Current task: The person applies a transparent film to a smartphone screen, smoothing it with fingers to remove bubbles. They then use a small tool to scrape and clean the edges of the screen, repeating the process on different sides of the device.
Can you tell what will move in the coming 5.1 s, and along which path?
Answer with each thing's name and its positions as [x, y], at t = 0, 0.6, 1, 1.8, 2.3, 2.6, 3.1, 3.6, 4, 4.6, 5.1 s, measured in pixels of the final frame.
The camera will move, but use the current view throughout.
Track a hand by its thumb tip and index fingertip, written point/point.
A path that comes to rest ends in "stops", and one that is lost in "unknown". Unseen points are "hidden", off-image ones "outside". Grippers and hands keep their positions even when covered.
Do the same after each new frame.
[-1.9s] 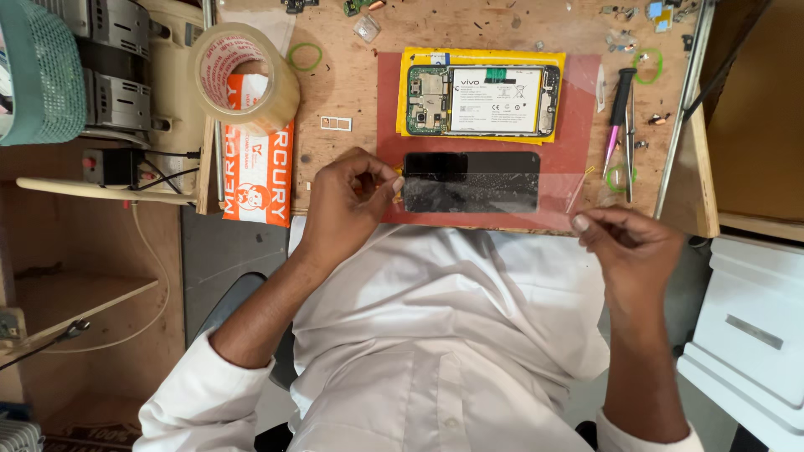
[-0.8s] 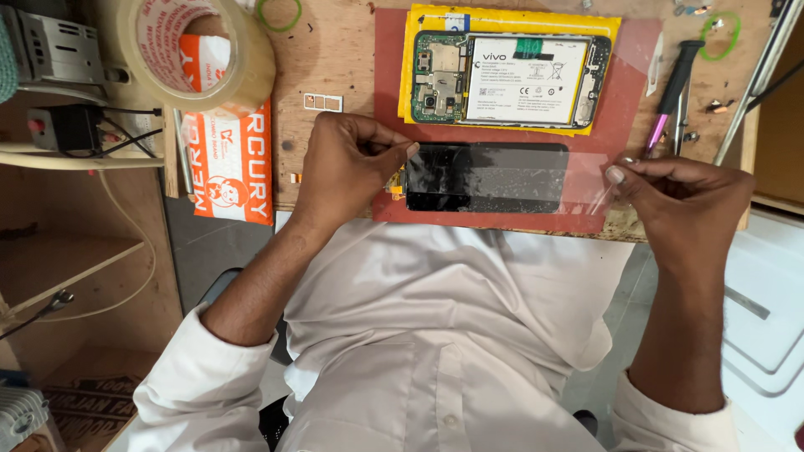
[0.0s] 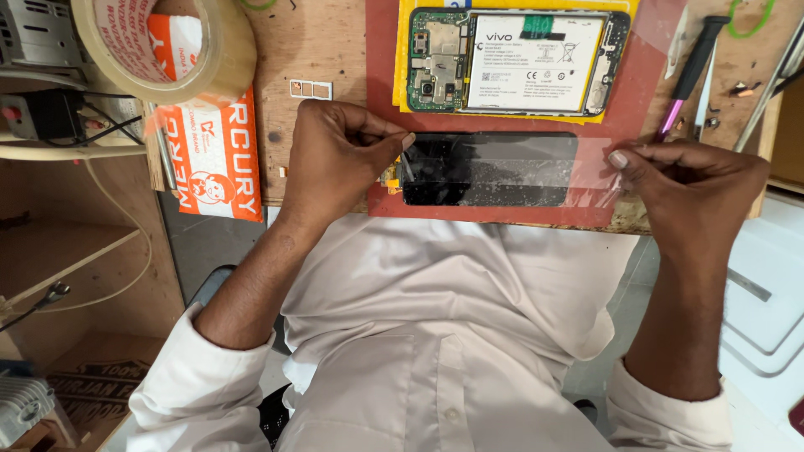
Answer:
black phone screen with orange flex cable: [489, 169] [489, 169] [489, 169] [489, 169] [489, 169] [489, 169] [495, 175] [501, 186] [480, 194] [500, 175] [498, 174]
strip of clear adhesive tape: [510, 163] [507, 163] [506, 163] [508, 161] [513, 176] [497, 174] [460, 172] [449, 177] [452, 178] [454, 175] [440, 182]
left hand: [406, 138]/[402, 137] [405, 138]/[401, 135] [404, 139]/[401, 136] [404, 139]/[400, 137] [405, 156]/[403, 151] [408, 161]/[405, 156] [435, 209]/[408, 167] [447, 219]/[412, 168] [437, 234]/[420, 173] [467, 218]/[427, 146] [463, 216]/[424, 143]
right hand: [621, 154]/[633, 147] [615, 151]/[629, 146] [614, 151]/[629, 146] [618, 153]/[633, 151] [624, 208]/[647, 202] [618, 253]/[624, 242] [493, 268]/[529, 265] [423, 278]/[452, 284] [469, 254]/[504, 259] [430, 277]/[444, 276] [408, 301]/[420, 295]

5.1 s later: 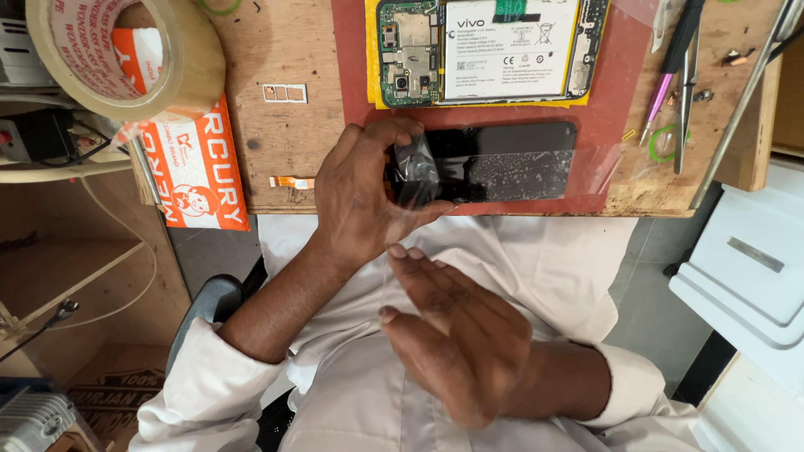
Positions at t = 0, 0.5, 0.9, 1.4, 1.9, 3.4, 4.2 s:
strip of clear adhesive tape: [416, 178] [410, 199] [404, 206] [397, 199] [373, 186] [521, 187] [503, 163]
left hand: [452, 209]/[404, 138] [453, 209]/[406, 132] [462, 208]/[422, 141] [454, 199]/[425, 164] [447, 197]/[422, 171] [432, 186]/[420, 180] [419, 179]/[409, 173]
right hand: [393, 302]/[402, 296] [364, 324]/[382, 327] [356, 328]/[370, 322] [348, 306]/[354, 291] [230, 378]/[225, 341] [451, 259]/[528, 221] [459, 253]/[482, 169]

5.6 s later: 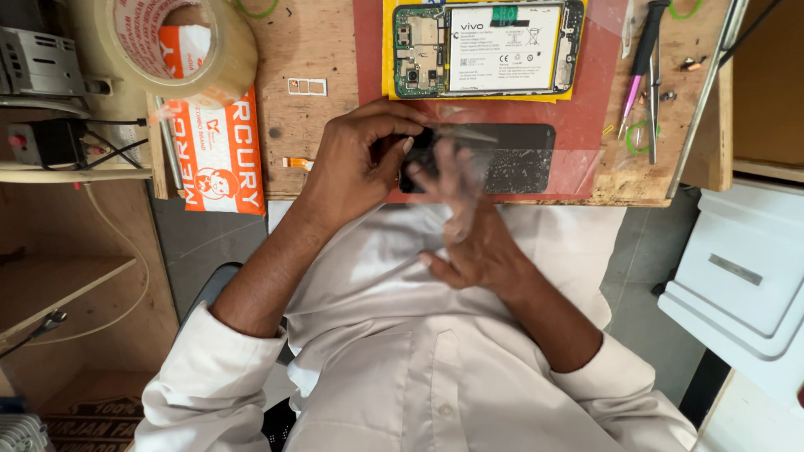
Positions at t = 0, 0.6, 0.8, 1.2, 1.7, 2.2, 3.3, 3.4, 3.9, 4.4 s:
strip of clear adhesive tape: [459, 157] [439, 151] [429, 158] [443, 153] [523, 195] [512, 192] [504, 191] [502, 190] [508, 197] [512, 195]
left hand: [400, 145]/[415, 133] [367, 155]/[415, 128] [363, 159]/[418, 128] [363, 154]/[417, 126] [440, 230]/[461, 175] [427, 195]/[432, 175] [410, 169]/[424, 166] [438, 215]/[421, 165] [398, 169]/[413, 149] [422, 216]/[420, 166]
right hand: [417, 246]/[452, 202] [416, 231]/[409, 163] [398, 255]/[399, 218] [427, 271]/[452, 189] [671, 309]/[616, 206] [669, 299]/[640, 219] [616, 229]/[645, 238] [616, 230]/[645, 236] [623, 225]/[647, 233] [634, 236]/[658, 236]

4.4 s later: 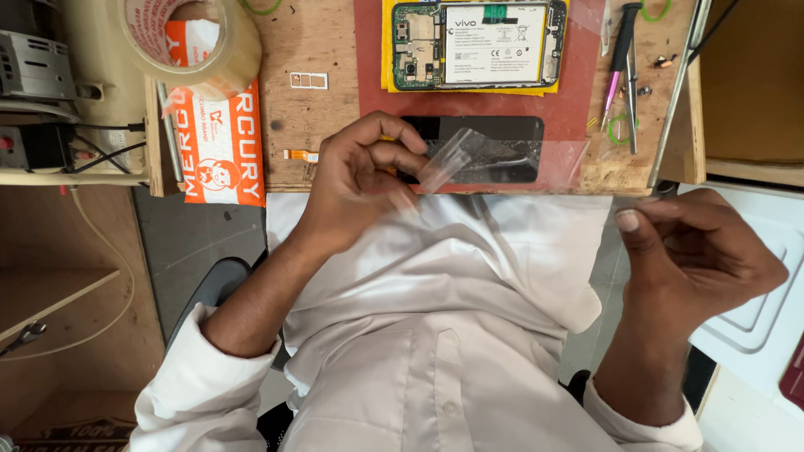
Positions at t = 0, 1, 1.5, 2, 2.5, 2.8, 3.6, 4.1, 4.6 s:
strip of clear adhesive tape: [509, 171] [500, 178] [510, 169] [515, 167] [501, 172] [465, 179] [602, 165] [738, 151] [715, 185]
left hand: [426, 188]/[422, 145] [426, 177]/[409, 165] [407, 139]/[408, 113] [408, 141]/[411, 131] [377, 144]/[376, 137] [350, 154]/[345, 155] [546, 215]/[555, 201] [519, 152]/[548, 99] [574, 181]/[603, 156]
right hand: [624, 208]/[646, 207] [615, 202]/[637, 207] [614, 195]/[636, 191] [625, 183]/[638, 179] [644, 189]/[650, 167] [575, 197]/[595, 166] [579, 201]/[596, 205] [799, 193]/[793, 179] [790, 249]/[785, 245]

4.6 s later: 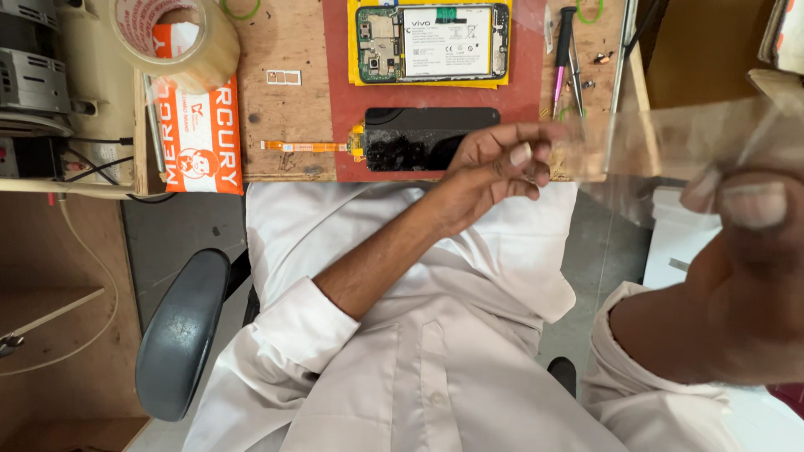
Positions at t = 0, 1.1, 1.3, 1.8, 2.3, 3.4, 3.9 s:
strip of clear adhesive tape: [653, 151] [471, 161] [469, 156] [461, 153] [458, 155] [452, 150] [452, 147]
left hand: [529, 158]/[556, 135] [377, 159]/[367, 136] [372, 154]/[368, 143] [369, 150]/[362, 135] [363, 135]/[357, 140] [367, 135]/[366, 139] [367, 134]/[365, 140]
right hand: [724, 203]/[722, 202] [569, 157]/[567, 172] [560, 154]/[560, 168] [554, 157]/[560, 156] [553, 149]/[556, 154] [537, 142]/[542, 140] [532, 137]/[541, 135]

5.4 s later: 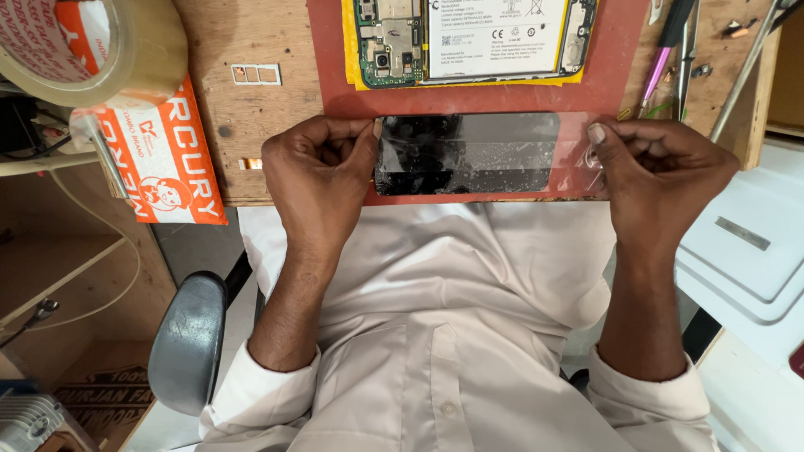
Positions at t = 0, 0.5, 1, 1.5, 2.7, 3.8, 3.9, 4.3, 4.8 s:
strip of clear adhesive tape: [485, 142] [486, 140] [484, 140] [485, 140] [494, 147] [484, 151] [484, 151] [488, 148] [498, 155]
left hand: [371, 126]/[368, 130] [372, 125]/[367, 131] [371, 127]/[366, 132] [373, 147]/[367, 130] [447, 198]/[404, 116] [477, 224]/[450, 139] [488, 214]/[473, 126] [493, 204]/[486, 115] [489, 199]/[485, 114]
right hand: [600, 130]/[610, 129] [600, 132]/[605, 131] [597, 134]/[608, 132] [599, 130]/[609, 131] [406, 241]/[448, 141] [582, 157]/[639, 124] [574, 146]/[607, 148] [575, 164]/[585, 167] [500, 211]/[507, 217]

